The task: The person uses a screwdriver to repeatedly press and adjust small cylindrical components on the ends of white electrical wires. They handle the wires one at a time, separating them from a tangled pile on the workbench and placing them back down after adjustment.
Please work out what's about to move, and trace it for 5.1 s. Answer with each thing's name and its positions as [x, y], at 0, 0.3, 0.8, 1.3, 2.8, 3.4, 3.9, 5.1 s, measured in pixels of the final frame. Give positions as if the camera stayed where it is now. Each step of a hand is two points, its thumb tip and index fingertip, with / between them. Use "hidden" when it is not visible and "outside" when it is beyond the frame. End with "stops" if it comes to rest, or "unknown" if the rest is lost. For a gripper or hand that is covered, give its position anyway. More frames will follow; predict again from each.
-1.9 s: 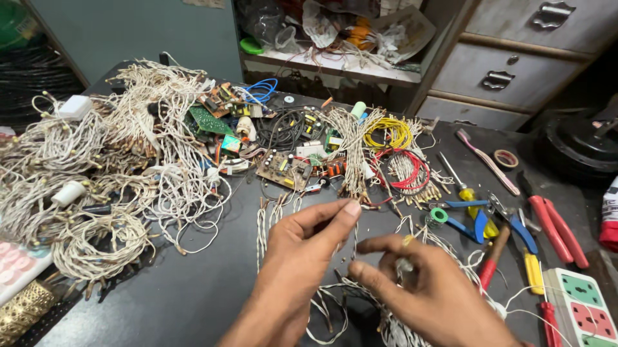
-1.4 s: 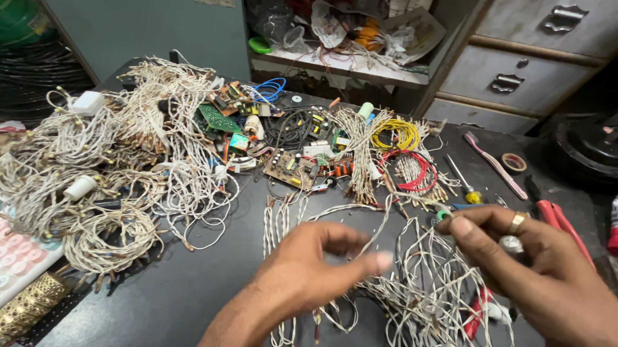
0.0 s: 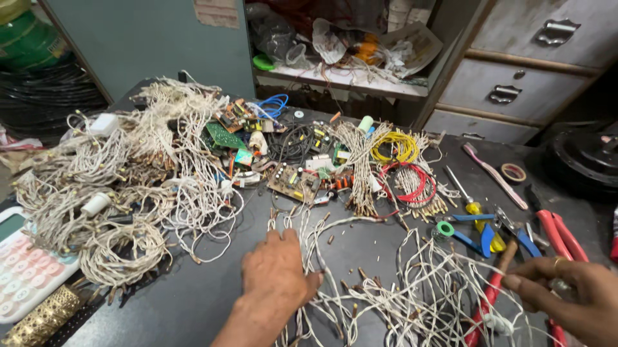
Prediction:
clear tester screwdriver: [560, 286] [529, 292] [548, 292] hidden [470, 266] [470, 269] [463, 268] [484, 267]
tangled white string-light wire: [425, 294] [425, 296] [421, 303] [404, 304] [415, 297] [412, 301] [409, 300] [429, 307]
bundle of straightened white wires: [288, 270] [220, 258] [213, 267] stops
left hand: [320, 277]/[285, 240] [226, 260]/[225, 227] [300, 290]/[305, 282] [324, 277]/[325, 266] [376, 258]/[380, 261] [382, 268]/[369, 273] [383, 261]/[385, 263] [390, 276]/[390, 280]
right hand: [507, 283]/[512, 281] [490, 294]/[496, 296] [498, 292]/[504, 287] [387, 300]/[374, 268] [413, 254]/[411, 242] [416, 260]/[409, 241] [409, 258]/[403, 251] outside/[591, 300]

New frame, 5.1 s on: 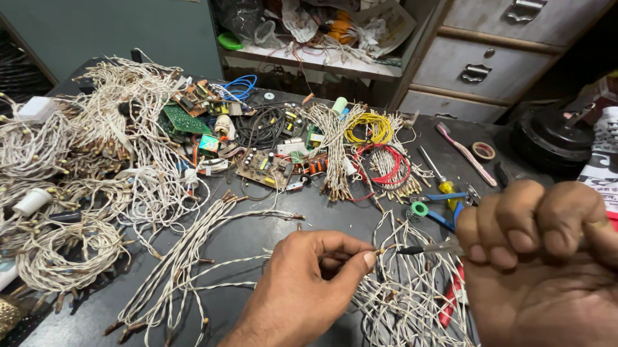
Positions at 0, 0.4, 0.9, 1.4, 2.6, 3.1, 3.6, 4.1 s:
clear tester screwdriver: [459, 247] [450, 247] [449, 249] [444, 231] [439, 238] [433, 241] [426, 236] [423, 235]
tangled white string-light wire: [406, 289] [406, 288] [406, 288] [407, 283] [407, 290] [405, 292] [404, 303] [403, 303]
left hand: [366, 261]/[366, 264] [370, 264]/[370, 268] [372, 267]/[372, 267] [369, 279]/[368, 272] [369, 287]/[371, 279] [364, 288]/[364, 280] [359, 288]/[363, 279] [356, 287]/[361, 274]
right hand: [601, 224]/[560, 273] [593, 222]/[551, 274] [583, 225]/[541, 269] [511, 188]/[480, 189] [494, 193]/[471, 198] [485, 191]/[467, 199] [479, 195]/[438, 184] [476, 193]/[434, 182]

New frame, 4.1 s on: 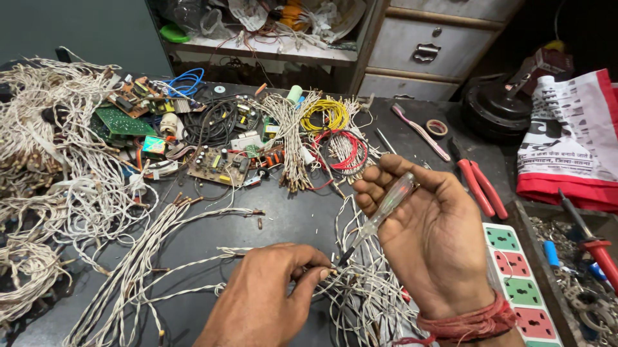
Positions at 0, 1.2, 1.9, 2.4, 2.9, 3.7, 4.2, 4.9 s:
clear tester screwdriver: [379, 216] [384, 210] [385, 213] [401, 209] [396, 210] [392, 213] stops
right hand: [423, 169]/[384, 162] [429, 162]/[396, 157] [433, 163]/[404, 163] [451, 163]/[432, 161] [448, 163]/[425, 163] [442, 165]/[422, 165] [440, 165]/[422, 165] [436, 165]/[416, 164]

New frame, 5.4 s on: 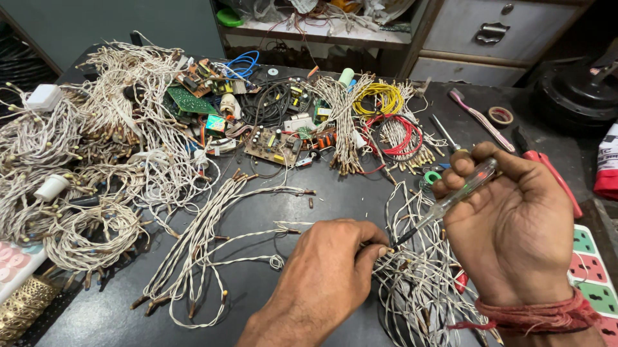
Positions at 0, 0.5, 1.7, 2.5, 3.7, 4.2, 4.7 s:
clear tester screwdriver: [448, 202] hidden [523, 195] hidden hidden [476, 198] [467, 199]
tangled white string-light wire: [419, 272] [418, 263] [421, 259] [409, 266] [412, 254] [414, 260] [419, 269]
left hand: [381, 252]/[384, 243] [367, 211]/[368, 205] [346, 249]/[343, 242] [343, 251]/[342, 217] [352, 202]/[348, 207] [349, 204]/[343, 215] [370, 230]/[356, 236]
right hand: [507, 153]/[483, 151] [454, 178]/[440, 183] [479, 192]/[471, 186] [402, 226]/[401, 216] [354, 235]/[349, 226] [550, 156]/[494, 160] [559, 162]/[532, 179]

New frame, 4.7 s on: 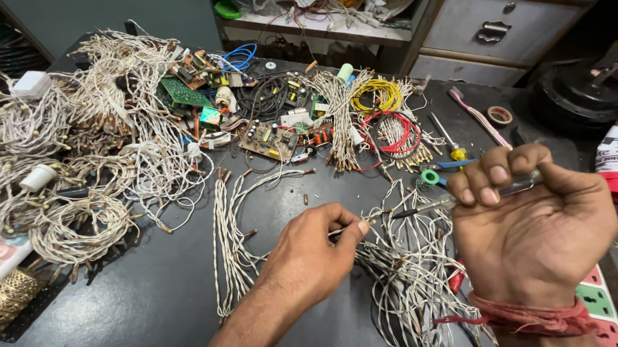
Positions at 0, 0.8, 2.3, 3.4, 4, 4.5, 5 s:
clear tester screwdriver: [464, 198] [454, 200] [434, 205] [429, 207] [436, 206] stops
tangled white string-light wire: [413, 268] [412, 268] [403, 265] stops
left hand: [365, 228]/[350, 234] [366, 229]/[355, 234] [359, 239]/[349, 237] [359, 245]/[355, 240] [360, 236]/[353, 230] stops
right hand: [558, 162]/[530, 178] [544, 164]/[517, 175] [514, 165]/[490, 182] [495, 163]/[468, 173] [523, 159]/[493, 172] [526, 161]/[491, 174] [524, 168]/[488, 176]

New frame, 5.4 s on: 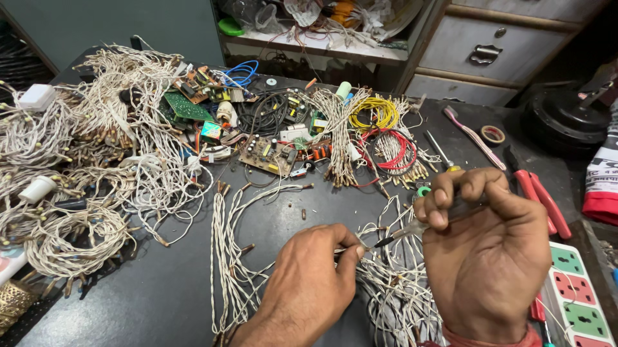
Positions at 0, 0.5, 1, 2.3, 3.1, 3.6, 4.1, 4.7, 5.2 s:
clear tester screwdriver: [428, 223] [432, 223] [434, 222] [457, 217] [422, 227] [421, 227] [458, 221] [444, 224] [441, 226]
left hand: [358, 252]/[351, 248] [360, 255]/[352, 245] [360, 257]/[355, 249] [360, 242]/[352, 237] [354, 227]/[350, 220] [355, 224]/[351, 219] [359, 235]/[349, 239] [364, 245]/[352, 248] [366, 245]/[352, 246]
right hand: [507, 188]/[477, 197] [511, 188]/[480, 199] [520, 189]/[485, 198] [545, 180]/[509, 201] [381, 229]/[372, 224] [379, 231]/[374, 225] [546, 193]/[506, 214] [534, 200]/[491, 223] [525, 197]/[484, 213]

